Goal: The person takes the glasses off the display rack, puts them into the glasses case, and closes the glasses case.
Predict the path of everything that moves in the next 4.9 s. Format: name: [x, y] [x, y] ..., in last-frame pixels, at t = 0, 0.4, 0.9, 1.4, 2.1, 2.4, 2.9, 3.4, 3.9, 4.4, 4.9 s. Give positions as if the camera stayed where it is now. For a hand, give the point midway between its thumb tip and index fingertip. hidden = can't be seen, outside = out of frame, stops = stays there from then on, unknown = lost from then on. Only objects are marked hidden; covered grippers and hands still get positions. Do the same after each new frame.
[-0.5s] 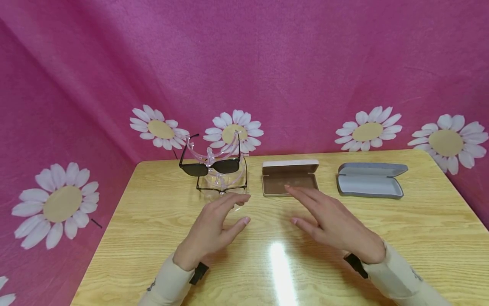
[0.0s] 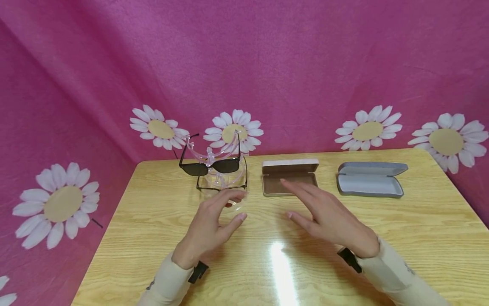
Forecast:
left hand: [249, 201] [243, 198] [232, 189] [222, 183] [208, 177] [200, 173] [187, 168] [183, 165] [184, 165] stops
right hand: [285, 195] [280, 192] [272, 184] [267, 178] [260, 171] [257, 168] [254, 165] [252, 162] [250, 160] [245, 157] [241, 157]

